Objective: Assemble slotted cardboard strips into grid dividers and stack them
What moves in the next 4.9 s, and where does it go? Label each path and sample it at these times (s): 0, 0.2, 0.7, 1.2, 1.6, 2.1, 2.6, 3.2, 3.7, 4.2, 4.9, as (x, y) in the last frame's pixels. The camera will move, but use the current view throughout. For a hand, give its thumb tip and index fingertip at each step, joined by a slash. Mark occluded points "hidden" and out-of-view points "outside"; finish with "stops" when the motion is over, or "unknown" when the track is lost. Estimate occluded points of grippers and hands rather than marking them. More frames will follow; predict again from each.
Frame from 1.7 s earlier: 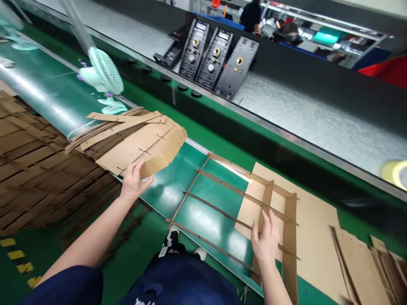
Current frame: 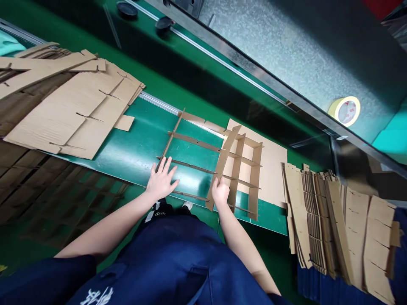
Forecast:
short slotted cardboard strip: (222, 166) (219, 165) (217, 164) (214, 163) (212, 161) (208, 160) (200, 164) (183, 165) stops
short slotted cardboard strip: hidden hidden hidden hidden hidden hidden hidden (73, 101) (182, 141) (223, 147) (199, 154)
right hand: (217, 179)/(216, 181) (216, 178)/(216, 180) (213, 178)/(214, 180) (220, 156)/(226, 149) (222, 145)/(231, 140) (224, 134)/(229, 128) (218, 142)/(223, 135) unknown

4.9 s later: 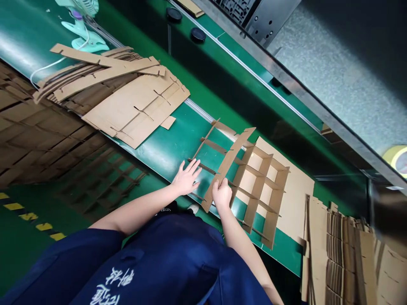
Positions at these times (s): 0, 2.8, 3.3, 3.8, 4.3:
cardboard grid divider: (238, 180) hidden (219, 145) (80, 215) (46, 222)
short slotted cardboard strip: (239, 178) hidden hidden outside outside
short slotted cardboard strip: (228, 166) hidden (229, 145) (38, 214) (18, 248)

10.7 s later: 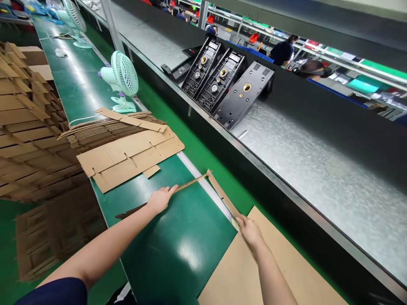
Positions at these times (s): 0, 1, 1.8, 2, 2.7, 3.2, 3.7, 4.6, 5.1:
short slotted cardboard strip: (165, 195) (165, 190) (166, 191) (165, 189) (162, 196) (156, 196) stops
long slotted cardboard strip: (237, 213) (246, 223) hidden hidden (241, 227) stops
long slotted cardboard strip: hidden hidden hidden hidden hidden (204, 247) (201, 249) (202, 236) (193, 229)
left hand: (164, 200)/(177, 187) (186, 182)/(191, 174) (202, 179)/(209, 165) (201, 178)/(207, 164) (154, 202)/(161, 192) (168, 192)/(172, 183) (166, 192)/(176, 177) (168, 193)/(176, 176) (169, 192)/(179, 177)
right hand: (237, 217)/(237, 215) (232, 204)/(231, 205) unknown

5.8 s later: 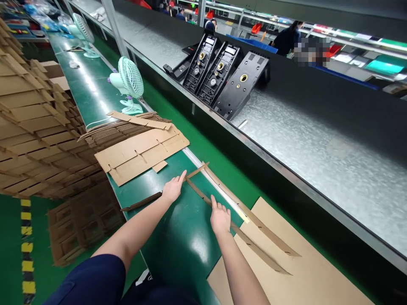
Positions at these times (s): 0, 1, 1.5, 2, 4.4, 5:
long slotted cardboard strip: (234, 227) (223, 237) stops
long slotted cardboard strip: hidden outside outside (287, 299) (212, 257) (212, 257)
right hand: (217, 210)/(212, 196) outside unknown

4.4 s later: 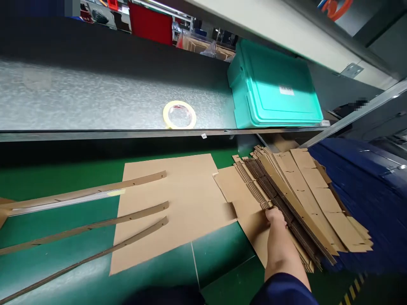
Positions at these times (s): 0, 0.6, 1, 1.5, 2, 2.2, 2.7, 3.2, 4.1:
long slotted cardboard strip: (92, 190) (92, 190) (92, 190) (92, 190) (92, 190) (92, 190) (92, 190) (92, 190) (98, 206)
long slotted cardboard strip: hidden (246, 217) (196, 236) (43, 292) (59, 304) outside outside outside (102, 277)

